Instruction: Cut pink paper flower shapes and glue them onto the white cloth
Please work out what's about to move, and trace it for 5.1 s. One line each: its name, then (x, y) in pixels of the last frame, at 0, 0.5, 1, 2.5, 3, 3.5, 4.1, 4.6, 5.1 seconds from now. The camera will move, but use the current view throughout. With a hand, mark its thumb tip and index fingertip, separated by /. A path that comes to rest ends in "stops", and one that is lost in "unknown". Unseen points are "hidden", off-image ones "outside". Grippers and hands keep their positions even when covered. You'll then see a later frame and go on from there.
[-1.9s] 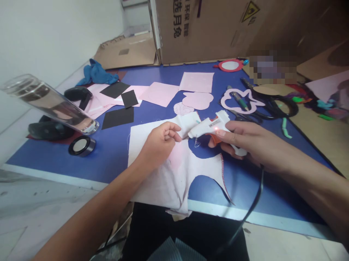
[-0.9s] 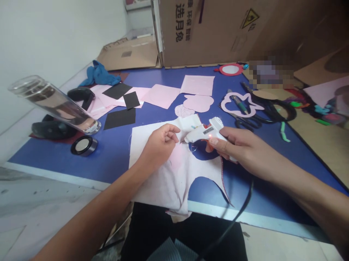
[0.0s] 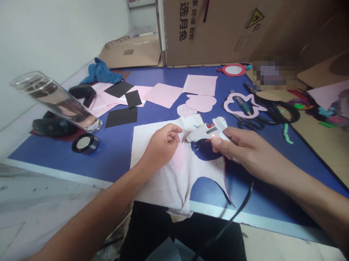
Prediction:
white hot glue gun: (212, 132) (212, 131) (219, 123) (225, 122) (227, 122) (228, 121) (234, 120) (237, 118) (237, 118)
left hand: (174, 146)/(181, 135) (174, 146)/(181, 135) (172, 144)/(179, 132) (167, 158)/(177, 162) (166, 155)/(177, 158) (168, 147)/(174, 147) (176, 137)/(179, 125) (179, 135)/(180, 125) (179, 133)/(179, 126)
right hand: (209, 137)/(218, 151) (209, 137)/(220, 151) (216, 127)/(218, 142) (222, 127)/(221, 142) (223, 127)/(221, 141) (225, 125)/(223, 141) (227, 123)/(226, 138) (230, 122)/(228, 137) (230, 121)/(229, 136)

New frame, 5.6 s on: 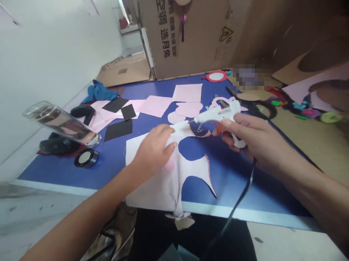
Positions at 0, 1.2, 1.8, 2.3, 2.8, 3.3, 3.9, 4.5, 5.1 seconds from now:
white hot glue gun: (224, 115) (284, 101) (299, 97) (266, 86) (278, 98) (232, 104) (208, 106) (236, 102) (294, 109)
white cloth with cut-out holes: (166, 173) (172, 169) (172, 159) (174, 153) (182, 166) (174, 163) (169, 163) (167, 162) (172, 161)
left hand: (174, 142)/(176, 133) (180, 141)/(188, 123) (192, 125)/(194, 115) (205, 189)/(212, 164) (187, 166)/(189, 145) (160, 167)/(158, 148) (174, 182)/(181, 162) (165, 151)/(169, 137) (200, 149)/(207, 136)
right hand: (219, 120)/(219, 133) (271, 110)/(256, 127) (290, 105)/(272, 126) (259, 95)/(243, 117) (268, 108)/(254, 130) (228, 111)/(223, 128) (204, 111)/(205, 127) (229, 109)/(217, 123) (287, 119)/(265, 129)

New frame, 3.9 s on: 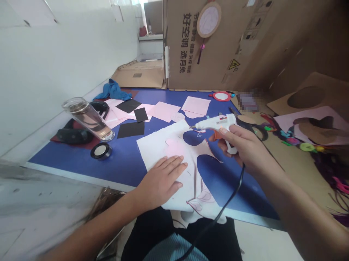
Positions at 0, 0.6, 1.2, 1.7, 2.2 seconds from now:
white hot glue gun: (220, 124) (243, 126) (280, 138) (338, 150) outside
white cloth with cut-out holes: (177, 165) (177, 164) (178, 163) (179, 161) (206, 157)
left hand: (181, 181)/(188, 165) (177, 154)/(180, 143) (204, 157)/(211, 146) (217, 215)/(212, 209) (225, 143)/(223, 143)
right hand: (217, 127)/(215, 139) (237, 130)/(226, 138) (275, 144)/(261, 148) (337, 161)/(291, 161) outside/(309, 179)

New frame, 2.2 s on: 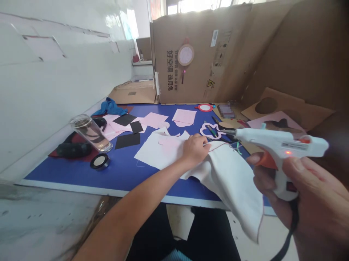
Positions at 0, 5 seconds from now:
white cloth with cut-out holes: (196, 159) (182, 164)
left hand: (210, 145)/(209, 146) (149, 159)/(150, 148)

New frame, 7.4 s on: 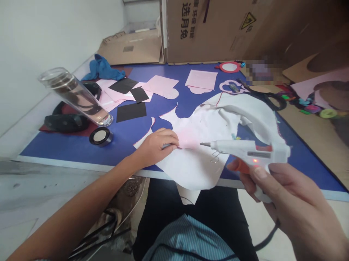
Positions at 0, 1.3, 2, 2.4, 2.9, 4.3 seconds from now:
white hot glue gun: hidden (194, 155) (197, 158) (200, 159) (204, 157) (234, 164)
white cloth with cut-out holes: (206, 138) (196, 137) stops
pink paper flower shape: (188, 138) (181, 139) (181, 138) (181, 138) (181, 138) (181, 141)

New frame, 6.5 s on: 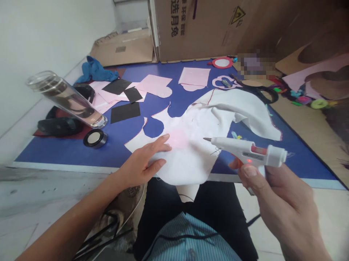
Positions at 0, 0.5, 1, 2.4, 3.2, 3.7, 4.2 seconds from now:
white hot glue gun: (251, 154) (257, 155) (264, 156) (249, 158) (250, 155) (257, 146) (265, 137)
left hand: (163, 160)/(169, 134) (177, 139)/(179, 116) (179, 143)/(178, 123) (158, 147)/(171, 127) (152, 143)/(159, 120) (151, 146)/(155, 133) (145, 142)/(147, 133)

